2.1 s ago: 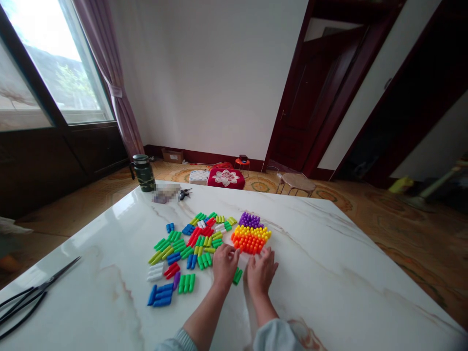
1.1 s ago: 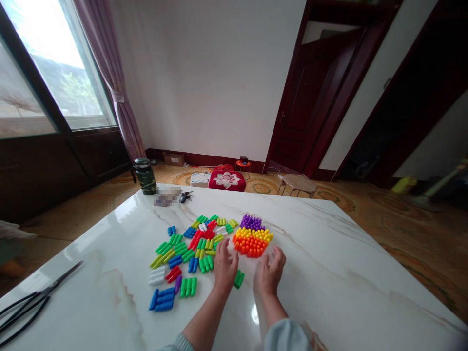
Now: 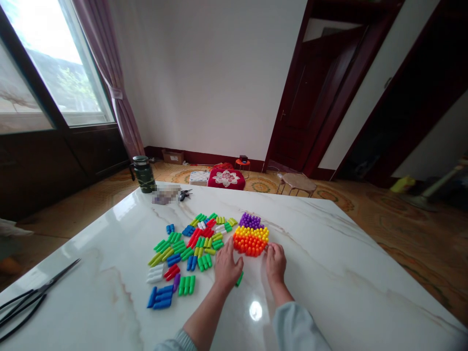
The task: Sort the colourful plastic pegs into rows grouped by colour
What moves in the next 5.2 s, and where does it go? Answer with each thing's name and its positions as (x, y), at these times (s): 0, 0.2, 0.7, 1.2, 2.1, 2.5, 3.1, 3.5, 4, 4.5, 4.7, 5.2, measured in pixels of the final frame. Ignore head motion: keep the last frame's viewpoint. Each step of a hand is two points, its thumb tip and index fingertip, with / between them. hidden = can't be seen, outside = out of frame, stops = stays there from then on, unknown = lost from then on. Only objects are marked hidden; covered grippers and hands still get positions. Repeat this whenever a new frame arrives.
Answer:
green peg block: (240, 280) (240, 280) (240, 280) (240, 280) (236, 289) (247, 273) (241, 262) (239, 255) stops
green peg block: (186, 286) (186, 286) (186, 286) (186, 286) (186, 286) (186, 286) (186, 286) (186, 286) (186, 286) (201, 274) (214, 296) (228, 286)
green peg block: (205, 262) (205, 262) (205, 262) (205, 262) (205, 262) (205, 262) (205, 262) (205, 262) (205, 262) (196, 260) (198, 265) (205, 277)
single purple peg: (176, 283) (176, 283) (176, 283) (176, 283) (172, 277) (172, 278) (172, 278) (172, 278) (172, 278) (172, 278) (188, 286) (183, 285)
blue two-peg block: (192, 263) (192, 263) (192, 263) (192, 263) hidden hidden hidden hidden hidden hidden (200, 283) (193, 278)
left hand: (238, 259)/(234, 237) (238, 259)/(234, 237) (232, 289)/(234, 264) outside/(197, 323) (203, 297)/(204, 276) (203, 297)/(204, 276) (203, 298)/(204, 276) (203, 297)/(204, 276) (203, 299)/(204, 278) (210, 282)/(212, 261) (214, 296)/(224, 278) (207, 290)/(215, 275)
right hand: (271, 247)/(267, 245) (271, 247)/(267, 245) (269, 265)/(271, 257) (239, 292)/(246, 269) (238, 296)/(238, 284) (245, 273)/(245, 271) (244, 268)/(243, 271) (236, 265)/(233, 262) (234, 274)/(230, 268) (228, 282)/(223, 264) (223, 286)/(219, 267) (231, 278)/(230, 273)

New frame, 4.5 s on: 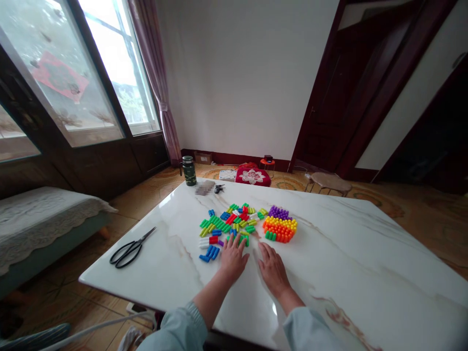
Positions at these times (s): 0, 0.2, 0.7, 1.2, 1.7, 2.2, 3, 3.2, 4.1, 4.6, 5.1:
green peg block: (244, 241) (256, 256) (266, 253) (256, 243) (288, 247) (284, 242) stops
green peg block: (233, 239) (236, 243) (243, 252) (243, 249) (247, 253) (251, 257) (252, 257) (253, 256) (297, 252) (293, 242) (293, 242)
single purple peg: (221, 243) (233, 251) (228, 252) stops
left hand: (246, 255)/(247, 241) (251, 265)/(258, 254) (245, 261)/(250, 252) (245, 263)/(250, 258) (243, 262)/(248, 246) (251, 264)/(255, 254) (250, 264)/(254, 256) (252, 261)/(256, 257) (247, 262)/(255, 252) (247, 262)/(254, 252) (248, 263)/(256, 258)
right hand: (261, 258)/(257, 243) (257, 260)/(254, 245) (264, 254)/(262, 251) (256, 242)/(254, 240) (290, 252)/(288, 246) (287, 246)/(288, 241) (283, 246)/(279, 245) (278, 249)/(275, 248) (301, 253)/(298, 250) (299, 243)/(295, 237) (267, 256)/(265, 256)

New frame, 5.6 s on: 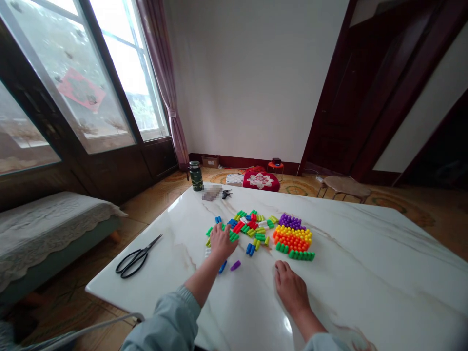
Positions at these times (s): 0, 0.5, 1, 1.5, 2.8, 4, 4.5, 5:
left hand: (237, 241)/(231, 228) (242, 246)/(234, 230) (242, 247)/(238, 237) (238, 246)/(244, 242) (229, 242)/(227, 231) (247, 219)/(248, 224) (257, 217)/(257, 210) (257, 221)/(258, 221)

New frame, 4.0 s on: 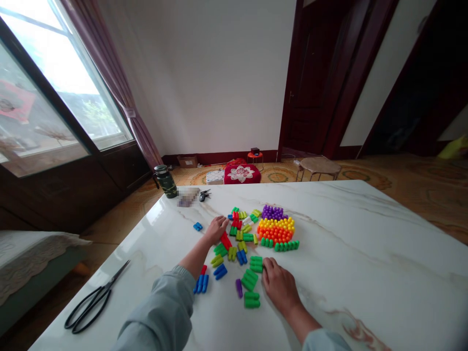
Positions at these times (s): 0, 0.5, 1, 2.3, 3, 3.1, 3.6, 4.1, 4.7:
green peg block: (256, 264) (256, 264) (256, 264) (256, 264) (256, 264) (256, 264) (256, 264) (256, 264) (258, 280)
small blue peg block: (198, 226) (198, 226) (198, 226) (198, 226) (198, 226) (198, 226) (214, 224) hidden hidden
left hand: (228, 220)/(230, 224) (239, 215)/(237, 208) (240, 219)/(241, 219) (253, 224)/(257, 213) (235, 246)/(239, 236) (222, 232)/(224, 225) (214, 228)/(218, 221) (238, 272)/(236, 251) (248, 284)/(257, 282)
right hand: (267, 269)/(263, 267) (267, 270)/(263, 269) (268, 270)/(263, 268) (268, 271)/(264, 269) (267, 269)/(264, 270) (267, 269)/(264, 269) (267, 269)/(263, 268) (266, 268)/(264, 268) (256, 286)/(252, 271)

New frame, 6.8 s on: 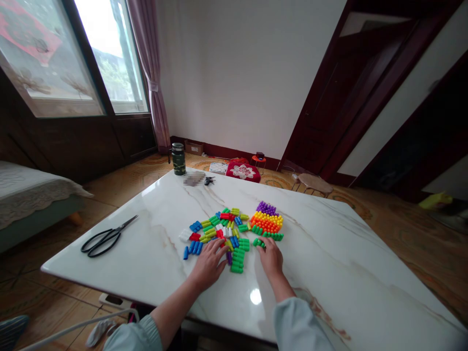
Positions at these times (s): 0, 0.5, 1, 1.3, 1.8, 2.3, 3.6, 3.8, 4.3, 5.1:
green peg block: (259, 243) (256, 233) stops
green peg block: (244, 245) (244, 245) (244, 245) (244, 245) (244, 245) (245, 245) (275, 246) (279, 244) (279, 241) (276, 239)
right hand: (261, 246)/(258, 240) (256, 248)/(250, 240) (256, 247)/(251, 236) (257, 247)/(253, 238) (256, 245)/(252, 242) (249, 249)/(241, 240) (273, 248)/(276, 242) (276, 245)/(282, 240) (276, 242)/(283, 240) (252, 251)/(253, 247)

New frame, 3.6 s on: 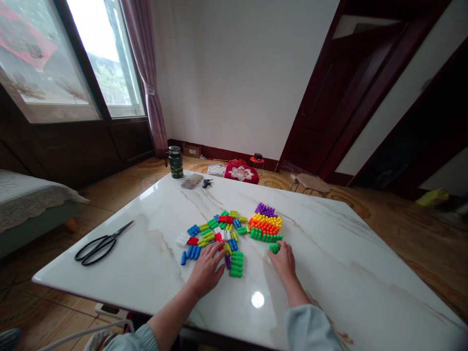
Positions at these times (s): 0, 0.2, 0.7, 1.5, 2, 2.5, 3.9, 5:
green peg block: (237, 258) (237, 258) (237, 258) (237, 258) (236, 258) (237, 262) (263, 245) (266, 240)
green peg block: (236, 271) (236, 271) (236, 271) (236, 271) (235, 270) (225, 286) stops
right hand: (272, 250)/(276, 244) (275, 247)/(281, 242) (275, 244)/(282, 241) (251, 254)/(252, 250) (236, 274)/(231, 261) (239, 267)/(233, 255) (262, 249)/(265, 241) (258, 253)/(260, 244)

